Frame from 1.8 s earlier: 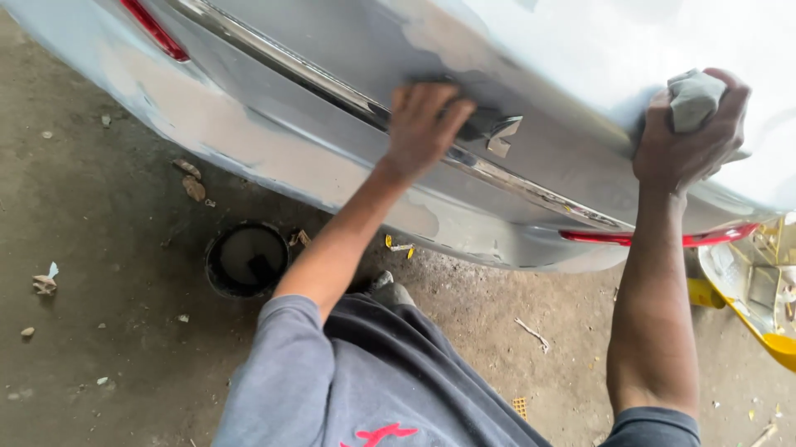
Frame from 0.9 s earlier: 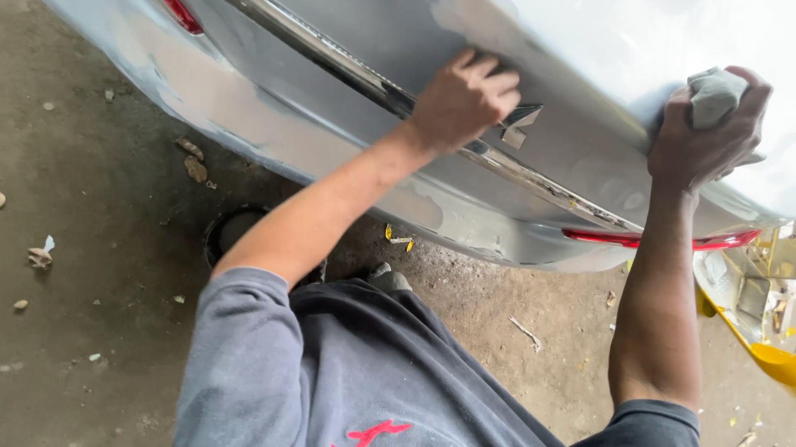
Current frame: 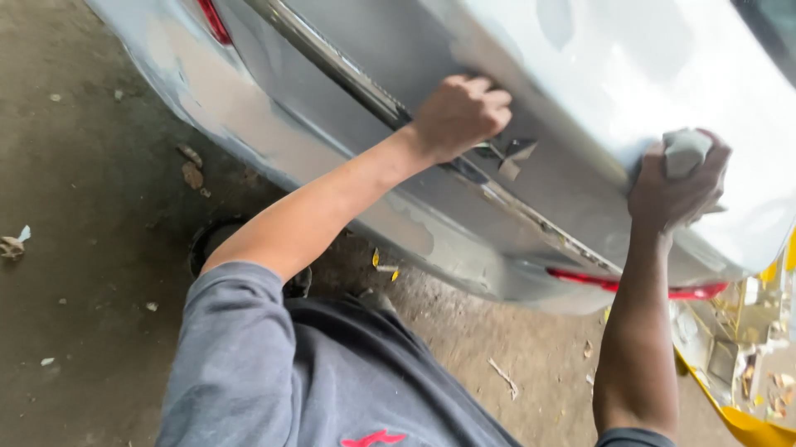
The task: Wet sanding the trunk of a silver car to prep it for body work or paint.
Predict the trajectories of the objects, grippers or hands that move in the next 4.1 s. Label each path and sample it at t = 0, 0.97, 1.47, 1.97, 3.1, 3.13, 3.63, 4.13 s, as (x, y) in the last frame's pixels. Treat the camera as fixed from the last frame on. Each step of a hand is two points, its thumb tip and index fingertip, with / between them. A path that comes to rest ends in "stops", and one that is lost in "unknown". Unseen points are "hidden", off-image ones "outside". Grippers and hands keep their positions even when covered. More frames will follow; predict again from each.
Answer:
dark sandpaper sheet: (485, 112) (460, 119) (515, 132) (455, 101) (413, 263) (404, 258) (164, 258) (151, 247)
crumpled off-white rag: (685, 153) (685, 158) (675, 161) (675, 164) (406, 288) (391, 291) (151, 308) (123, 295)
left hand: (490, 110)/(487, 114) (467, 143)/(457, 128) (518, 144)/(504, 132) (475, 114)/(451, 108) (388, 241)/(403, 258) (373, 243)/(397, 264) (177, 264)/(181, 274) (135, 262)/(160, 260)
right hand: (666, 157)/(690, 135) (664, 167)/(687, 144) (654, 168)/(679, 149) (658, 170)/(682, 150) (388, 300)/(402, 270) (367, 306)/(384, 274) unknown

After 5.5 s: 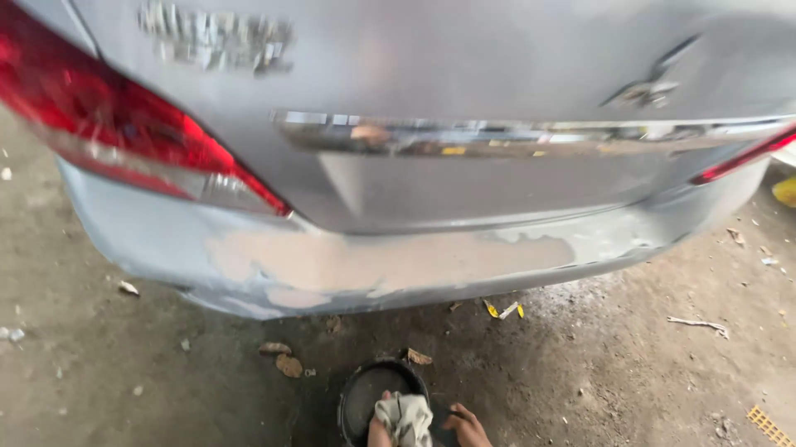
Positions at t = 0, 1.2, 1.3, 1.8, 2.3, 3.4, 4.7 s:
dark sandpaper sheet: hidden (571, 53) (654, 47) (536, 5) outside outside outside
crumpled off-white rag: (405, 418) outside outside outside outside outside outside
left hand: (421, 426)/(435, 425) outside outside outside outside outside outside
right hand: (448, 413)/(446, 406) (569, 43)/(635, 41) (611, 38)/(667, 50) (492, 2)/(578, 9) outside (598, 10)/(660, 50) outside/(631, 22)

